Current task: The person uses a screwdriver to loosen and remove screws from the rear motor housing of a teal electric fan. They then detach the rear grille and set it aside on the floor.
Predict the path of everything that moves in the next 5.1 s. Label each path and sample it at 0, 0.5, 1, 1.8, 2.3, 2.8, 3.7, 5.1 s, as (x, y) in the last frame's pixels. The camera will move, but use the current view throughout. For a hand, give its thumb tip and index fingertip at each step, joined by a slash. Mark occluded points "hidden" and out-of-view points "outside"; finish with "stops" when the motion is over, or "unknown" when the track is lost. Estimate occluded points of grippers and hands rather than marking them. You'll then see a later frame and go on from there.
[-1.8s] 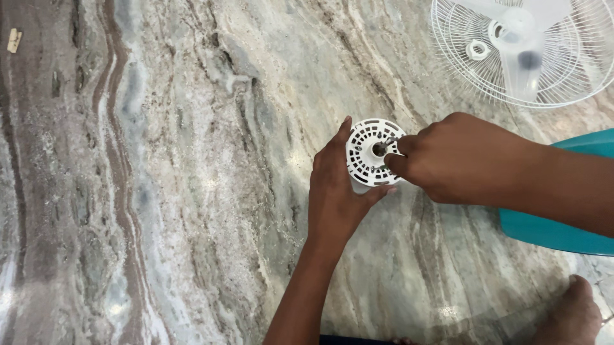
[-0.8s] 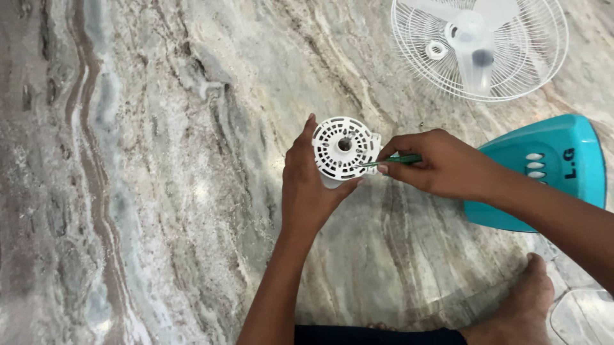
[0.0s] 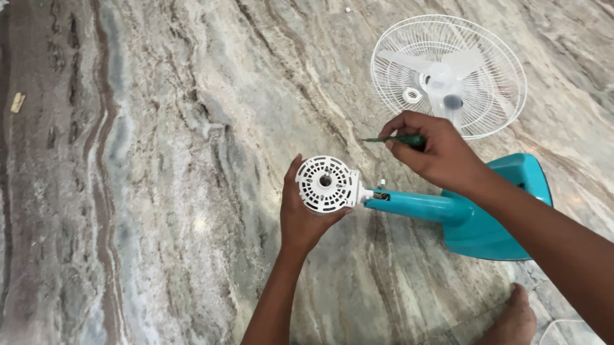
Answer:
teal table fan body with white motor housing: (329, 187) (317, 181) (315, 180) (315, 180) (318, 181) (315, 184) (323, 188) (320, 202)
green-handled screwdriver: (399, 140) (364, 175) (346, 187) (338, 191) (404, 117) (421, 141) hidden (354, 152)
left hand: (350, 210)/(297, 156) (342, 202)/(286, 158) (341, 200)/(287, 156) (340, 198)/(286, 153) (341, 203)/(290, 153) (337, 206)/(287, 156) (336, 214)/(303, 160) (324, 234)/(305, 169)
right hand: (390, 148)/(383, 139) (362, 186)/(351, 178) (347, 201)/(333, 184) (336, 205)/(337, 189) (406, 115)/(404, 119) (416, 148)/(413, 143) (459, 194)/(454, 188) (339, 172)/(334, 166)

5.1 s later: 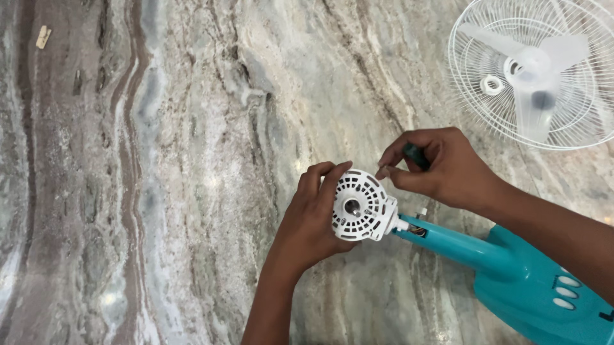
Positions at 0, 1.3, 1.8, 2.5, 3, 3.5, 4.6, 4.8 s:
green-handled screwdriver: (414, 154) (382, 187) (382, 188) (383, 189) (383, 189) hidden (380, 186) (377, 185)
right hand: (391, 177)/(385, 167) (375, 197)/(364, 187) (372, 198)/(363, 189) (375, 202)/(366, 193) (372, 198)/(370, 188) (380, 200)/(366, 189) (379, 192)/(369, 187) (376, 190)/(369, 188)

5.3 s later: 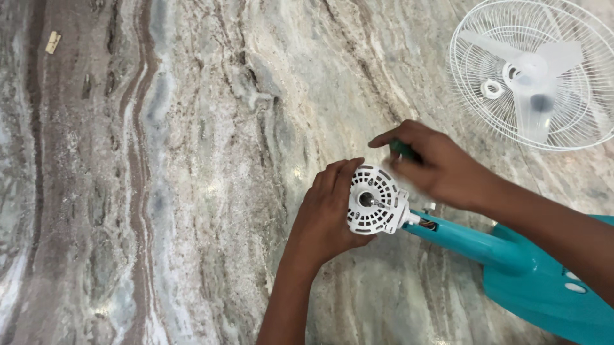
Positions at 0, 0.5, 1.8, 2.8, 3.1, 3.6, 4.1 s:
green-handled screwdriver: (403, 149) (403, 159) (401, 170) (405, 169) (405, 162) (404, 167) (403, 169)
right hand: (388, 163)/(376, 153) (412, 164)/(401, 142) (398, 186)/(399, 167) (386, 178)/(411, 169) (377, 167)/(409, 167) (392, 175)/(393, 152) (405, 181)/(404, 166)

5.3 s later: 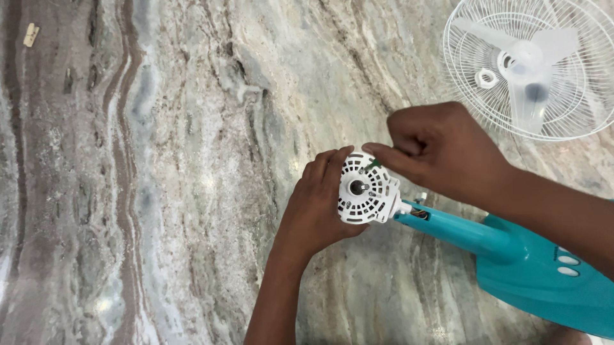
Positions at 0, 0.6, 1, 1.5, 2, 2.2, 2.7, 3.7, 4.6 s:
teal table fan body with white motor housing: (366, 192) (367, 193) (368, 193) (367, 191) (367, 191) (368, 191) (370, 180) (376, 189) (374, 189)
green-handled screwdriver: (377, 163) (381, 166) (393, 149) (391, 156) (388, 159) (392, 160) (384, 151) (377, 141) (382, 138)
left hand: (366, 225)/(349, 148) (367, 226)/(351, 149) (370, 224)/(352, 149) (370, 226)/(351, 148) (368, 226)/(351, 147) (369, 227)/(353, 147) (392, 203)/(361, 142) (377, 152)/(370, 117) (382, 162)/(367, 149)
right hand: (370, 155)/(412, 152) (406, 171)/(387, 157) (407, 158)/(397, 142) (402, 167)/(391, 146) (397, 174)/(407, 152) (394, 174)/(423, 155) (395, 161)/(375, 131) (381, 136)/(400, 126) (382, 140)/(389, 125)

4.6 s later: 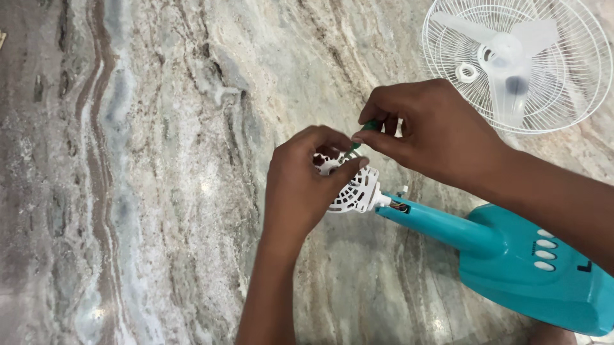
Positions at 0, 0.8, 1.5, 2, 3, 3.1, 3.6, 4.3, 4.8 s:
green-handled screwdriver: (361, 138) (359, 151) (353, 153) (353, 151) (352, 157) (351, 156) (353, 155) (349, 158) (367, 148)
left hand: (362, 163)/(347, 149) (354, 174)/(353, 162) (341, 192)/(333, 171) (343, 192)/(331, 172) (345, 193)/(333, 172) (346, 192)/(333, 171) (347, 195)/(332, 173) (351, 182)/(333, 171) (350, 184)/(331, 169)
right hand: (360, 140)/(368, 125) (367, 155)/(364, 151) (364, 155)/(371, 148) (358, 151)/(374, 145) (367, 151)/(370, 146) (366, 149)/(374, 144) (359, 152)/(372, 147) (381, 152)/(370, 152) (377, 159)/(363, 143)

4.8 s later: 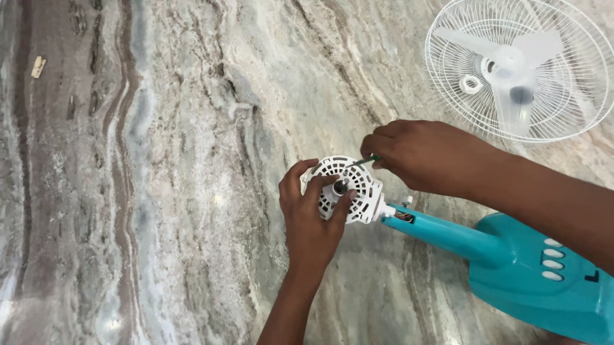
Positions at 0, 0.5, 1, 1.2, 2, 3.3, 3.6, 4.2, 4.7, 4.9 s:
teal table fan body with white motor housing: (357, 193) (358, 189) (358, 191) (360, 192) (349, 189) stops
green-handled screwdriver: (369, 159) (363, 164) (363, 164) (361, 166) (361, 165) (357, 165) (353, 167) stops
left hand: (354, 194)/(335, 180) (355, 192)/(336, 179) (356, 193)/(338, 180) (356, 194)/(338, 178) (373, 221)/(317, 153) stops
right hand: (379, 170)/(365, 155) (386, 164)/(366, 160) (383, 167)/(365, 158) (384, 165)/(365, 157) (398, 165)/(367, 163) (370, 172)/(368, 153) (380, 163)/(365, 158) (374, 163)/(372, 161) (369, 167)/(376, 159) (370, 168)/(379, 160)

